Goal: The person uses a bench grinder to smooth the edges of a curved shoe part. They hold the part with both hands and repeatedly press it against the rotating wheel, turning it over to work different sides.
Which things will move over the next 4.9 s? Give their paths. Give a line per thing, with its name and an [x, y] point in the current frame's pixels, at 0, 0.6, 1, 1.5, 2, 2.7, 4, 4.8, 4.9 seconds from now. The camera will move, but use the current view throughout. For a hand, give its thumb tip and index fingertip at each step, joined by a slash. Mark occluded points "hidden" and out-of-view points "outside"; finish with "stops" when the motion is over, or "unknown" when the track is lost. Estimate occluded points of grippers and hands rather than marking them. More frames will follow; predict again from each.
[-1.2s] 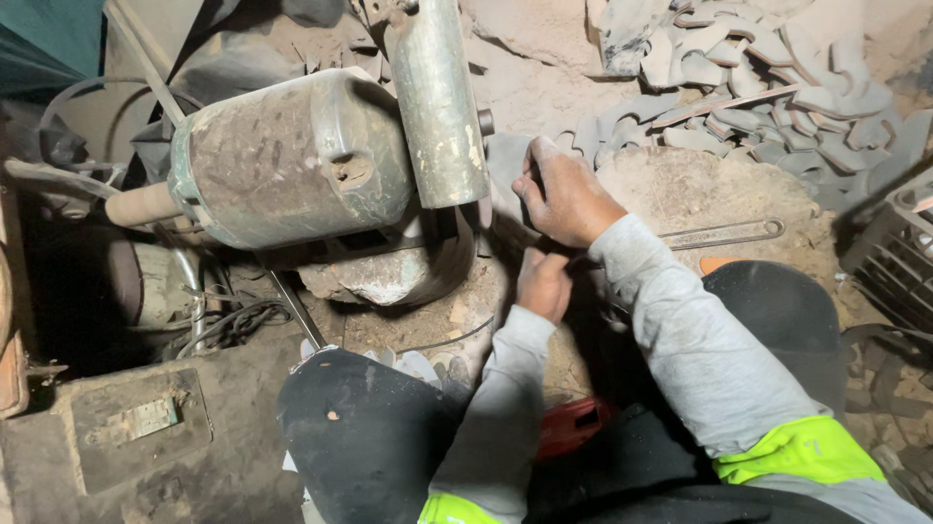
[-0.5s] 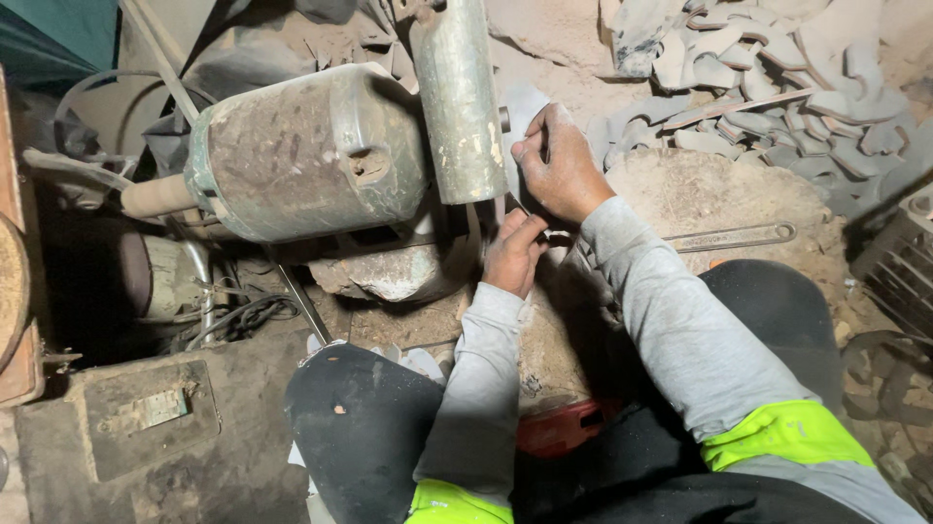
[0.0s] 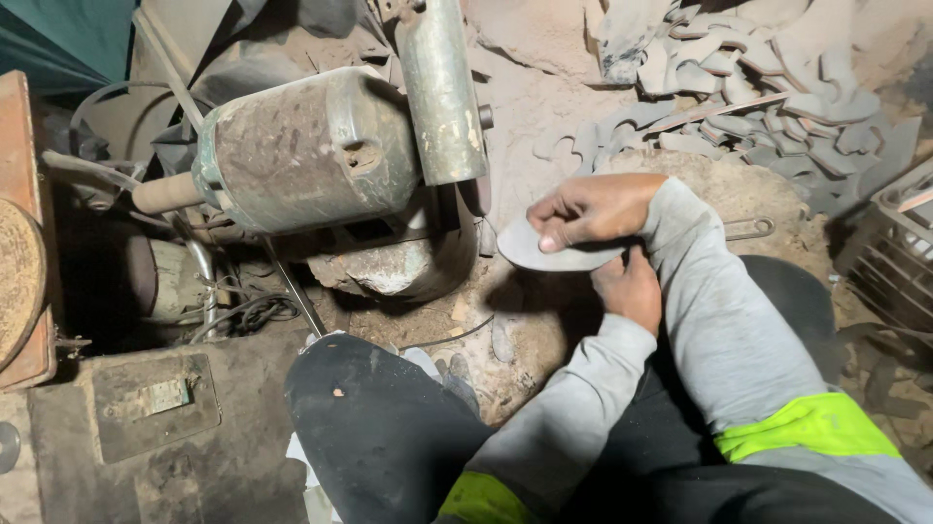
curved grey shoe part: [558, 250] [521, 200] [508, 184] [515, 194] [509, 171] [512, 197] [496, 182] [510, 203] [498, 192]
left hand: [630, 237]/[627, 245] [522, 261]/[509, 233] [526, 232]/[514, 210] [534, 227]/[551, 220] [519, 210]/[530, 192] [525, 244]/[499, 216] [505, 227]/[506, 218] [521, 258]/[498, 225] [519, 251]/[506, 221]
right hand: [540, 229]/[558, 223] [532, 189]/[526, 162] [518, 189]/[520, 162] [512, 184]/[526, 191] [501, 159]/[517, 166] [520, 198]/[517, 168] [502, 195]/[503, 161] [521, 228]/[515, 193] [510, 218]/[507, 185]

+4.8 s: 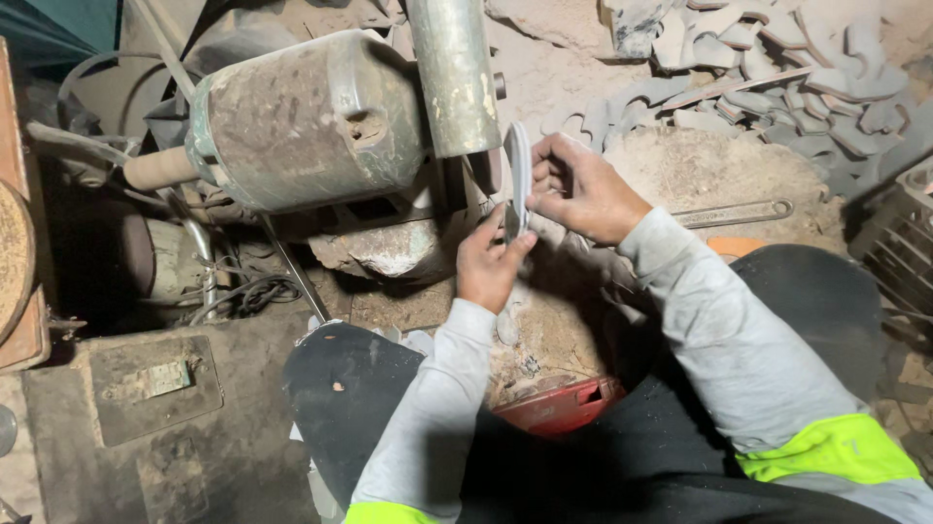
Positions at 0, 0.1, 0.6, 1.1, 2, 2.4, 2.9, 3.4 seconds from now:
curved grey shoe part: [520, 180] [508, 169] [530, 200] [528, 201] [512, 187] [516, 159] [509, 150] [508, 164]
left hand: [530, 239]/[506, 204] [528, 232]/[514, 200] [524, 255]/[501, 214] [526, 255]/[503, 211] [527, 246]/[510, 202] [527, 224]/[512, 194] [523, 209]/[517, 185] [521, 220]/[514, 191]
right hand: [532, 206]/[526, 169] [521, 195]/[518, 160] [542, 225]/[528, 189] [537, 225]/[527, 181] [529, 216]/[521, 179] [529, 182]/[526, 145] [518, 162]/[517, 126] [518, 174]/[516, 140]

